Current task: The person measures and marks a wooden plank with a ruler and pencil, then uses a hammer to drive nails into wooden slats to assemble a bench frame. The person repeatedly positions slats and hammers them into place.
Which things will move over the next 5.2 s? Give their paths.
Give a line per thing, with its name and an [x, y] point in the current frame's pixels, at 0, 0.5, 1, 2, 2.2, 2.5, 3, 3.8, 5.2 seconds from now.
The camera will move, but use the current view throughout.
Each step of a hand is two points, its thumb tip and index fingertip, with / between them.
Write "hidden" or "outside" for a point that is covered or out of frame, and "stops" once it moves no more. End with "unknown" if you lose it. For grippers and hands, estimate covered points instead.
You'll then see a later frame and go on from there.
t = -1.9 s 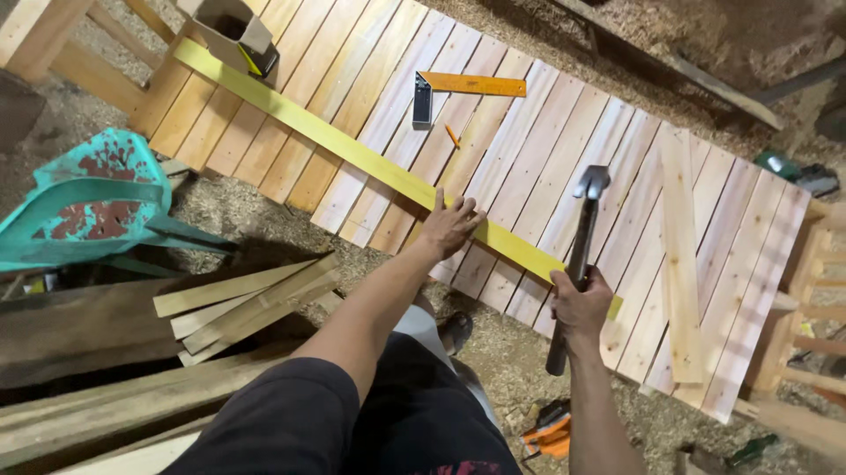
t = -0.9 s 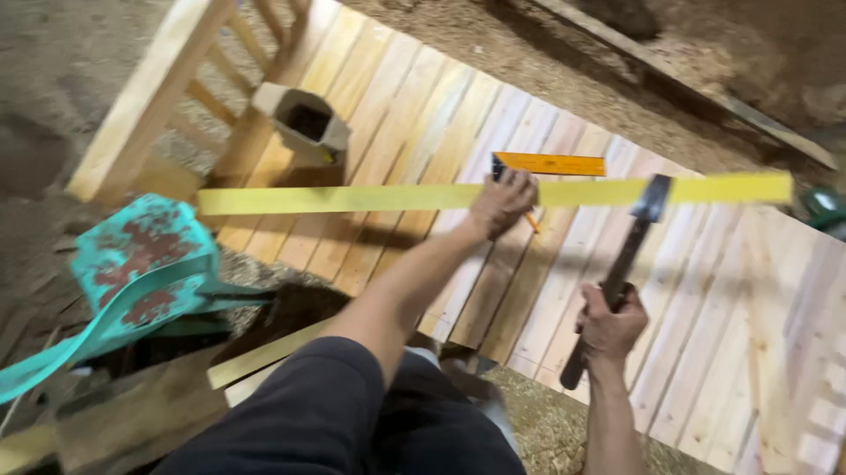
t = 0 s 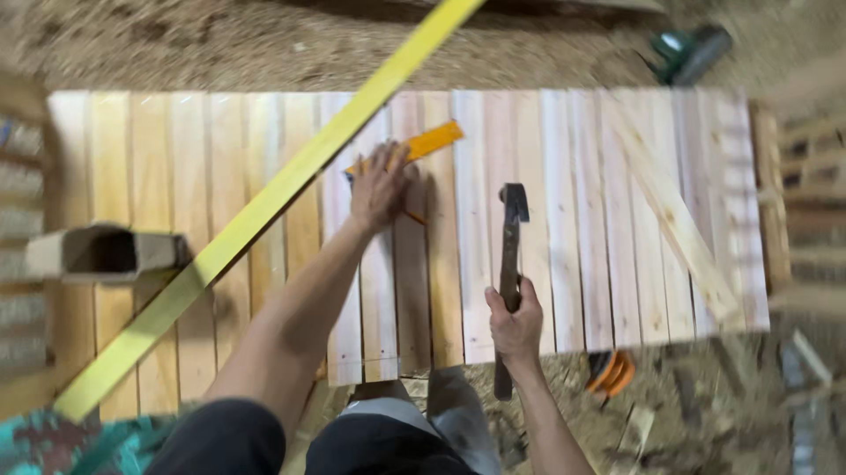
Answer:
claw hammer: [509, 284] [541, 387] [508, 389] [458, 414] [451, 407] [446, 400] [457, 402] [455, 407] [555, 369]
left hand: [411, 182]/[404, 146] [489, 329]/[503, 254] [489, 336]/[487, 248] [491, 337]/[494, 248] [492, 339]/[494, 249] [492, 339]/[495, 249] [490, 338]/[491, 249] [492, 337]/[493, 249] [464, 288]/[482, 242]
right hand: [490, 289]/[498, 283] [538, 374]/[534, 382] [506, 388]/[500, 389] [481, 403]/[467, 399] [475, 386]/[453, 400] [469, 386]/[449, 388] [481, 389]/[468, 376] [486, 395]/[465, 388] [571, 348]/[549, 343]

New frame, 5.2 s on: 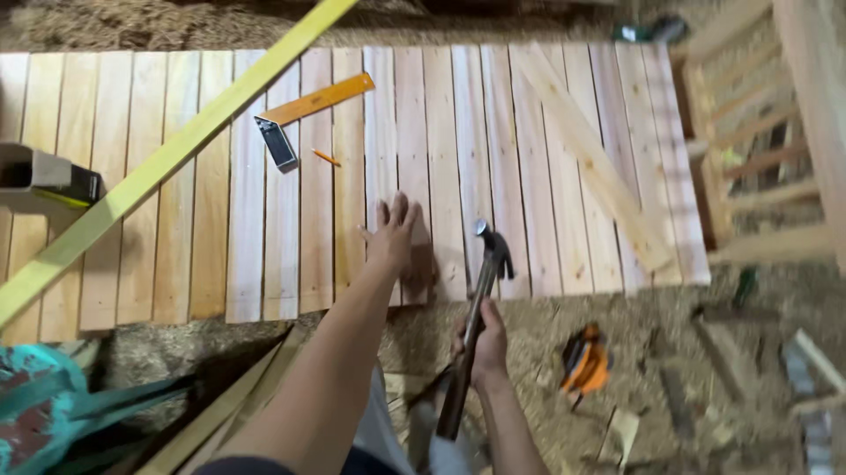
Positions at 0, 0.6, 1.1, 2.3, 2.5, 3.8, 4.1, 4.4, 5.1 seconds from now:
claw hammer: [473, 323] [486, 271] [494, 243] [476, 213] [474, 205] [442, 187] [459, 192] [476, 198] [442, 187]
left hand: [396, 253]/[413, 205] [412, 258]/[418, 208] [429, 248]/[417, 207] [414, 267]/[427, 295] stops
right hand: [489, 300]/[469, 297] [475, 249]/[474, 249] [473, 235]/[474, 233] [463, 220]/[461, 219] [463, 211]/[460, 211] [448, 189]/[458, 186] [464, 200]/[460, 194] [465, 203]/[466, 205] [442, 193]/[459, 187]

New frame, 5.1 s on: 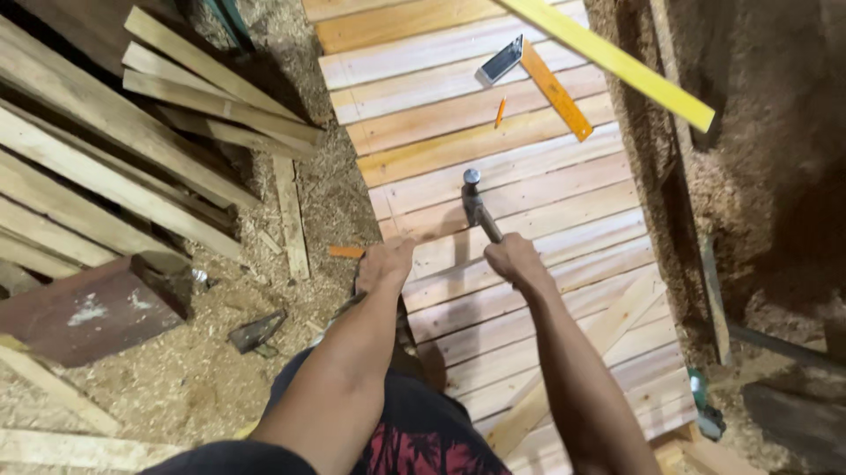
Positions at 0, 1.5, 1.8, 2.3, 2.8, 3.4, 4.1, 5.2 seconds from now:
claw hammer: [498, 241] [541, 262] [549, 277] [595, 258] [614, 229] [623, 223] [648, 209] [648, 211]
left hand: [415, 240]/[390, 254] [454, 255]/[434, 218] [459, 267]/[458, 235] [460, 274]/[457, 245] [468, 277]/[460, 242] [475, 277]/[462, 245] [471, 279]/[463, 246] [468, 266]/[462, 231]
right hand: [493, 243]/[503, 258] [564, 222]/[538, 251] [575, 242]/[547, 265] [609, 225]/[585, 250] [615, 214]/[608, 233] [621, 210]/[621, 224] [620, 184]/[637, 216] [637, 196]/[643, 226]

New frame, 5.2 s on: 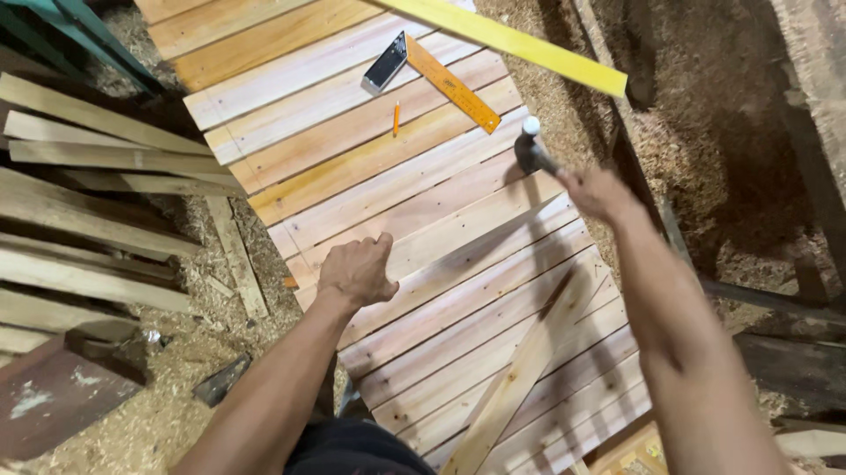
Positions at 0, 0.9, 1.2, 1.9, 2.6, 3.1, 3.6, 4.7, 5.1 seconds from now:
claw hammer: [579, 187] [597, 183] [567, 246] [516, 307] [494, 325] [493, 310] [504, 302] [481, 305] [458, 321]
pale wooden slat: [436, 245] [449, 250] [463, 251] [357, 263] [356, 238] [342, 244] [342, 243] [351, 243] [393, 238]
left hand: [392, 285]/[380, 249] [415, 299]/[390, 259] [404, 272]/[401, 267] [338, 303]/[324, 253] [430, 243]/[440, 207] [418, 259]/[426, 221] [415, 261]/[424, 218] [348, 266]/[340, 226] [395, 261]/[384, 222]
right hand: [564, 174]/[578, 203] [594, 172]/[592, 204] [585, 214]/[561, 240] [508, 283]/[528, 279] [497, 290]/[504, 288] [497, 284]/[512, 276] [499, 282]/[509, 275] [486, 273]/[503, 259] [457, 296]/[479, 280]

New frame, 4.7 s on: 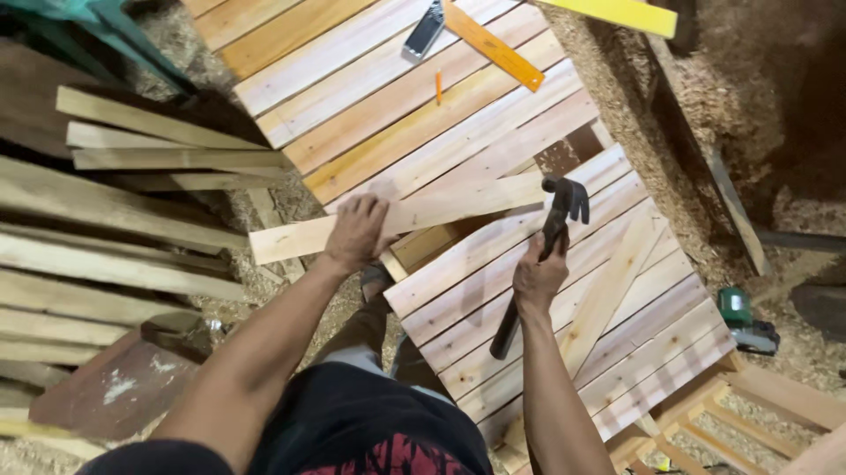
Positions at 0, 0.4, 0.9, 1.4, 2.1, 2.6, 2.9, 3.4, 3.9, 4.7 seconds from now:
claw hammer: [535, 267] [514, 284] [517, 275] [510, 277] [500, 276] [476, 271] [483, 276] [494, 279] [535, 293] [519, 276]
pale wooden slat: [399, 216] [440, 209] [460, 203] [465, 209] [463, 205] [482, 199] [495, 191] [502, 193] [553, 170] [544, 166]
left hand: [398, 240]/[387, 201] [443, 231]/[430, 193] [461, 228]/[449, 189] [464, 236]/[450, 200] [418, 253]/[400, 201] [376, 270]/[364, 238] [419, 278]/[387, 250] [418, 280]/[393, 251] [455, 233]/[442, 198] [449, 246]/[434, 202]
right hand: [539, 234]/[555, 219] [512, 258]/[532, 242] [514, 253]/[525, 241] [498, 268]/[509, 255] [494, 255]/[503, 248] [467, 249]/[482, 223] [475, 258]/[489, 230] [486, 262]/[501, 237] [531, 272]/[549, 253] [512, 254]/[529, 232]

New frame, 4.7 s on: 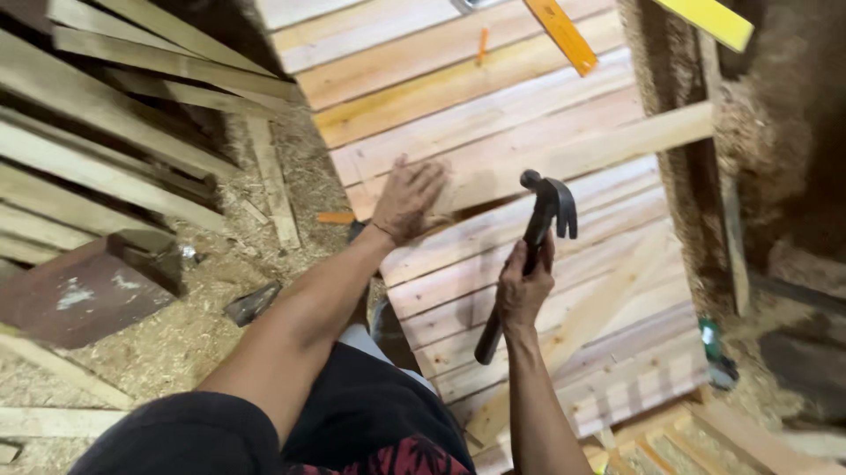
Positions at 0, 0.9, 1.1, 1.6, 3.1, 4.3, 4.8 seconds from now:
claw hammer: [520, 268] [478, 276] [482, 267] [481, 274] [513, 298] [490, 295] [515, 294]
pale wooden slat: [571, 158] [574, 153] [572, 157] [573, 155] [562, 198] [577, 199] [574, 199]
left hand: [451, 222]/[447, 172] [448, 226]/[449, 176] [447, 226]/[447, 176] [449, 221]/[450, 173] [453, 236]/[460, 223] [456, 266]/[454, 229] [453, 269]/[446, 229]
right hand: [518, 244]/[540, 225] [475, 260]/[487, 242] [476, 256]/[485, 246] [472, 257]/[491, 236] [525, 266]/[525, 269] [511, 300]/[493, 268] [529, 284]/[522, 290]

